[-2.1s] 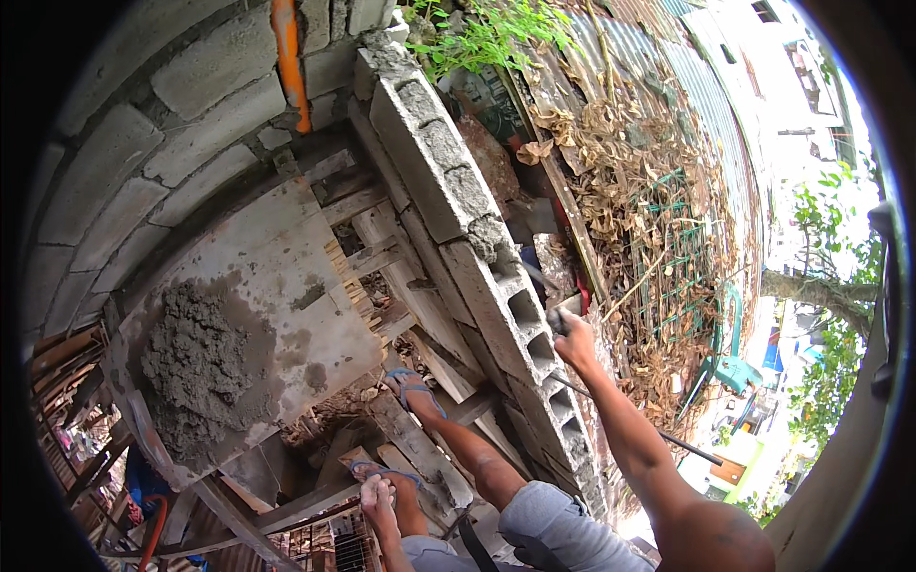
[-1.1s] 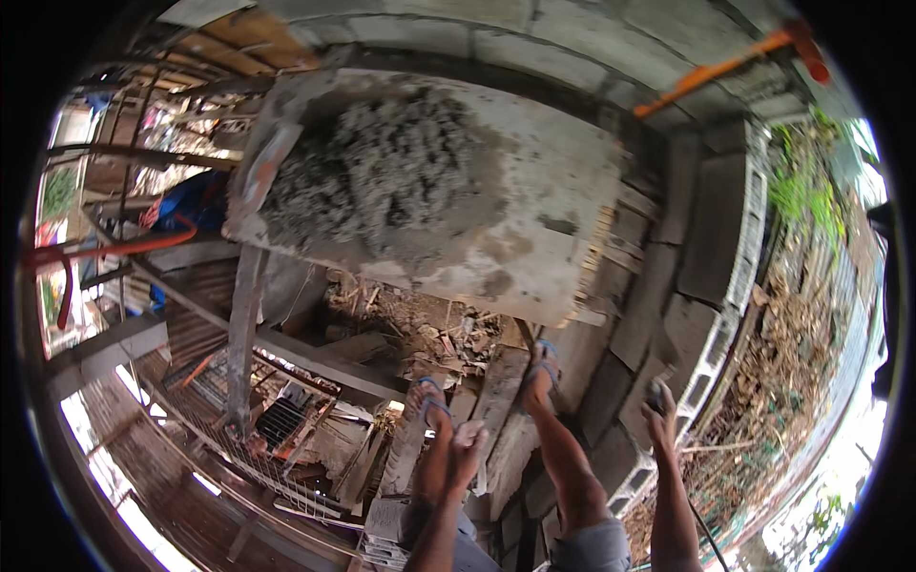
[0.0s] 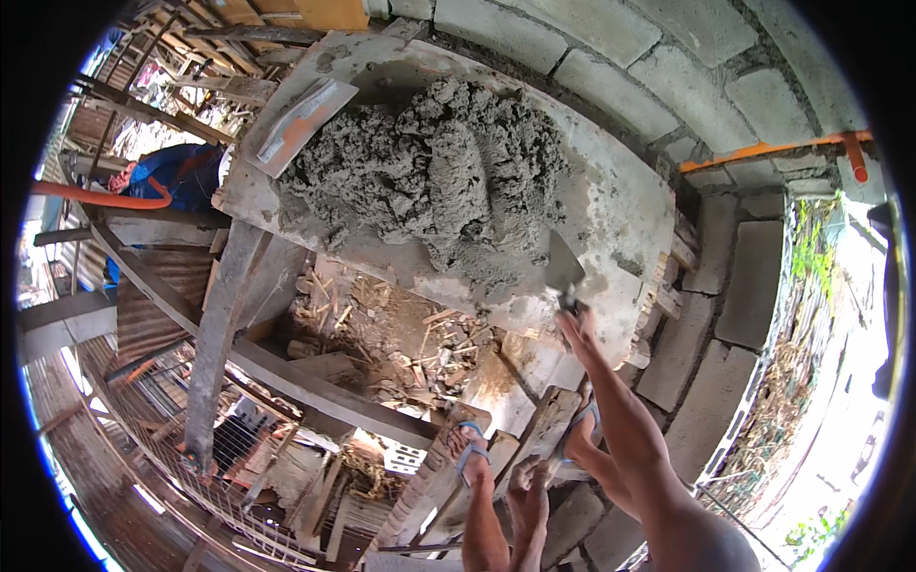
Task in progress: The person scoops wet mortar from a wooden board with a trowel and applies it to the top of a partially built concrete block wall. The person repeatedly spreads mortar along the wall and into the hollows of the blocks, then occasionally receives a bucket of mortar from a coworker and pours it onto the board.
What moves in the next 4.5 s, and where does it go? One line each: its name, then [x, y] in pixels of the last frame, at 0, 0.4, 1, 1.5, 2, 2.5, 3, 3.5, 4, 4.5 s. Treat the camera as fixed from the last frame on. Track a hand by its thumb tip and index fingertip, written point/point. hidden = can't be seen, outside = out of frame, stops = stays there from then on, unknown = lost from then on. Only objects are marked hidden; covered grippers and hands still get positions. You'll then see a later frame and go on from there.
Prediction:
pointed steel trowel with dark handle: [564, 275] [530, 251] [748, 394] [741, 435] [738, 413] [620, 308] [526, 289] [472, 239] [627, 321] [731, 447]
left hand: [541, 466]/[531, 461] [532, 461]/[524, 459] [523, 478]/[518, 477] [574, 463]/[561, 458] [600, 470]/[588, 464] [524, 496]/[512, 491] [511, 484]/[496, 475] [498, 488]/[484, 478] [472, 479]/[466, 474] [714, 447]/[702, 433]
right hand: [554, 306]/[554, 301] [517, 275]/[520, 272] [734, 434]/[730, 431] [729, 457]/[744, 447] [739, 450]/[745, 433] [631, 349]/[627, 337] [524, 306]/[523, 322] [467, 251]/[460, 264] [617, 370]/[602, 380] [718, 470]/[715, 472]

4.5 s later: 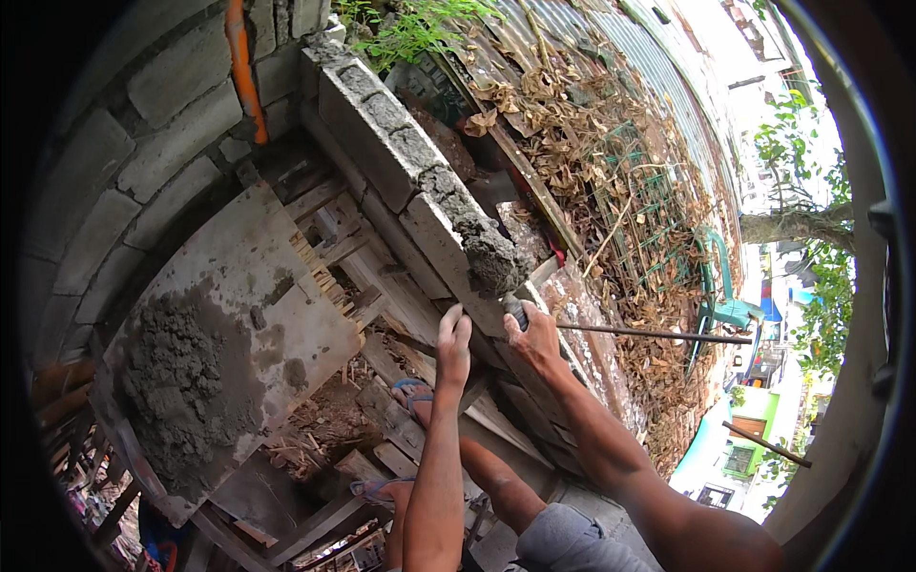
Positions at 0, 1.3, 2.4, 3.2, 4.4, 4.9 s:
pointed steel trowel with dark handle: [501, 279] [475, 228] [543, 392] [203, 357] [206, 411] [283, 411]
left hand: [462, 319]/[456, 306] [487, 269]/[466, 248] [435, 450]/[391, 445] [343, 500]/[350, 493] [336, 486]/[345, 478] [371, 484]/[372, 477]
right hand: [508, 316]/[517, 312] [526, 230]/[511, 219] [545, 415]/[550, 405] [234, 372]/[227, 351] [224, 429]/[229, 426] [319, 455]/[310, 434]

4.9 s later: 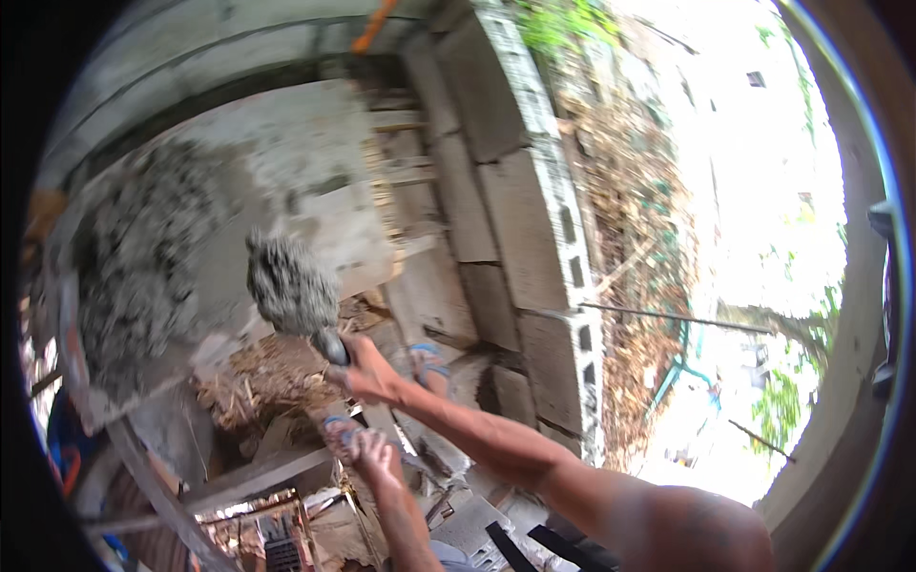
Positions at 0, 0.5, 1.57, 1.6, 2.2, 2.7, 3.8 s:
pointed steel trowel with dark handle: [305, 307] [589, 397] [617, 260] [613, 254] [616, 264] [587, 260] [605, 266]
left hand: [360, 436]/[358, 430] [426, 425]/[417, 425] [559, 251]/[537, 237] [557, 251]/[535, 237] [555, 262]/[546, 234] [552, 246]/[540, 218] [482, 408]/[480, 423]
right hand: [334, 376]/[326, 347] [592, 437]/[588, 431] [625, 307]/[626, 286] [624, 302]/[624, 282] [636, 300]/[632, 280] [606, 306]/[601, 283] [619, 278]/[613, 270]

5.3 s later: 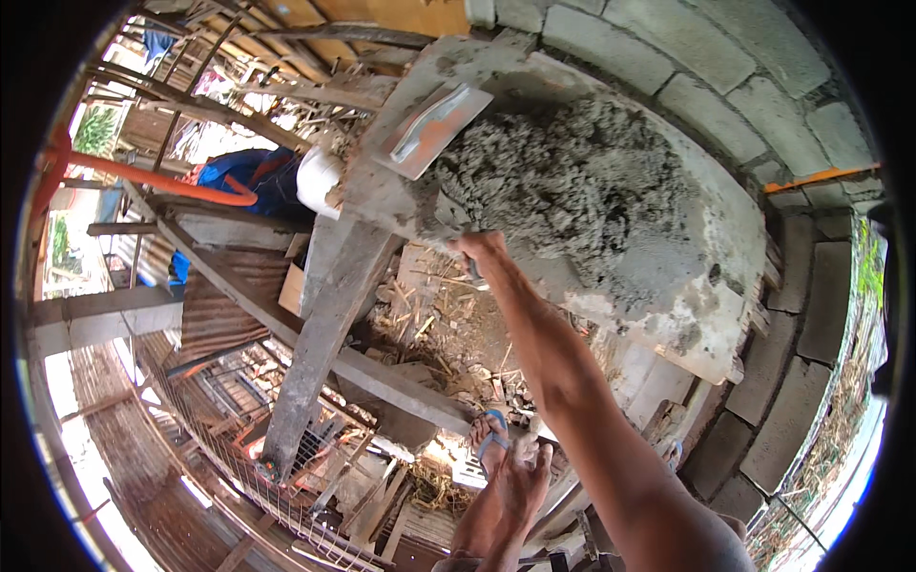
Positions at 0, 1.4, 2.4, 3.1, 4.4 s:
pointed steel trowel with dark handle: [458, 226] [591, 227] [524, 169] [682, 258] [657, 310]
left hand: [549, 451]/[534, 439] [572, 450]/[552, 441] [547, 425]/[520, 413] [599, 464]/[584, 453] [582, 452]/[575, 448]
right hand: [453, 244]/[459, 253] [577, 249]/[583, 252] [508, 189]/[510, 195] [684, 277]/[674, 288] [644, 312]/[638, 323]

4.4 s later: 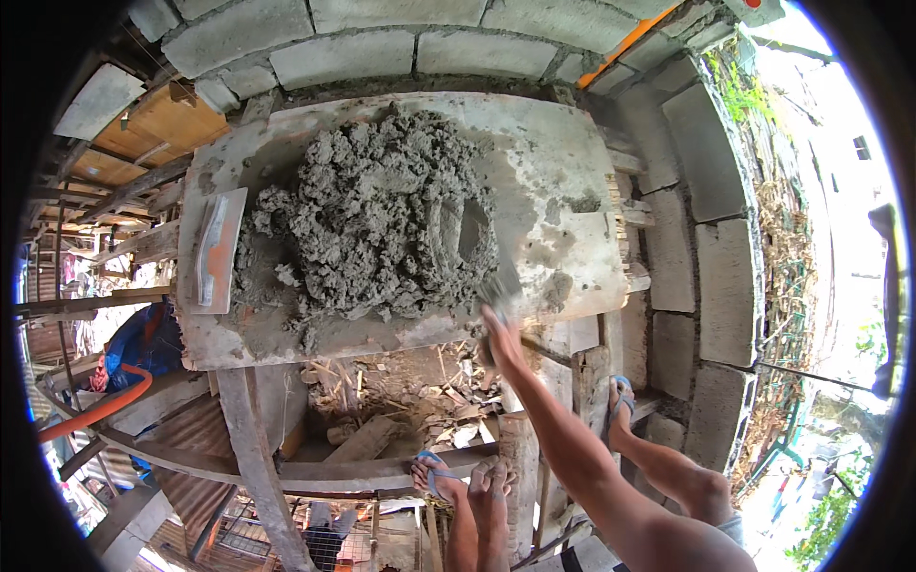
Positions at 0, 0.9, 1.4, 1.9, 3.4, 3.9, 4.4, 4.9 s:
pointed steel trowel with dark handle: [498, 293] [720, 417] [782, 375] [784, 351] [774, 421] [464, 211] [516, 214] [437, 309]
left hand: [498, 466]/[494, 461] [625, 450]/[611, 446] [762, 368]/[748, 358] [753, 356]/[745, 345] [703, 418]/[692, 399] [536, 501]/[518, 490] [516, 491]/[505, 479] [500, 479]/[495, 471]
right hand: [484, 305]/[487, 316] [729, 472]/[717, 467] [795, 413]/[790, 409] [787, 395]/[787, 378] [780, 429]/[772, 426] [483, 247]/[487, 277] [518, 257]/[524, 239] [465, 360]/[468, 347]

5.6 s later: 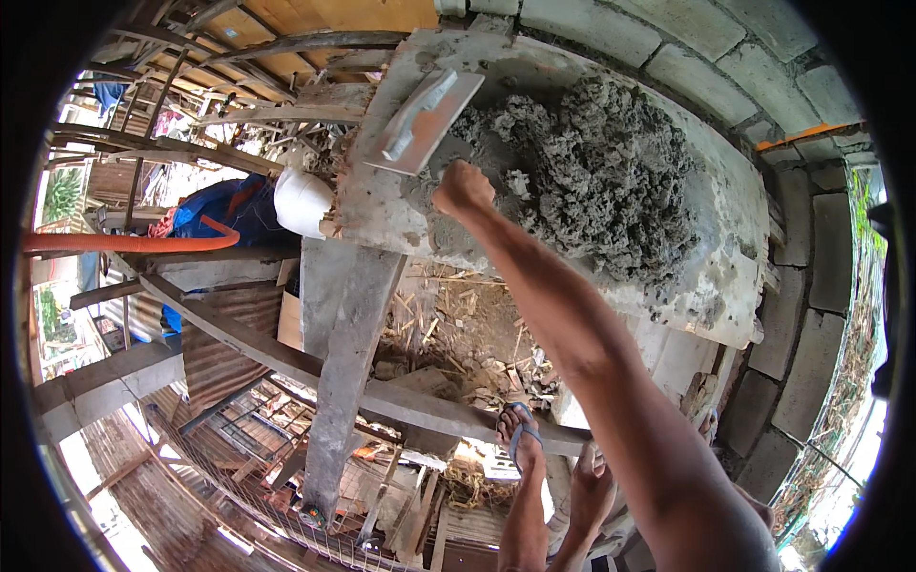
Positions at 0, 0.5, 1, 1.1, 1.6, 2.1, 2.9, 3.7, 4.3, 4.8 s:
pointed steel trowel with dark handle: [452, 162] [414, 169] [475, 129] [496, 115] [650, 216] [705, 242] [705, 270] [683, 304] [745, 301] [775, 507]
rectangular orange-and-grey plastering float: [425, 122] [405, 108] [405, 108] [405, 107] [407, 107] [407, 107] [407, 107] [407, 107] [407, 107] hidden
left hand: [607, 449]/[603, 440] [561, 420]/[553, 412] [587, 437]/[577, 422] [581, 435]/[567, 420] [594, 444]/[579, 428] [647, 449]/[632, 436] [647, 440]/[632, 431] [644, 439]/[630, 428] [606, 445]/[592, 441] [785, 478]/[774, 473]
right hand: [446, 188]/[453, 187] [416, 191]/[418, 191] [464, 153]/[472, 154] [487, 136]/[486, 137] [633, 236]/[640, 247] [704, 266]/[703, 278] [686, 306]/[692, 289] [671, 323]/[673, 319] [735, 367]/[733, 351] [767, 537]/[762, 530]

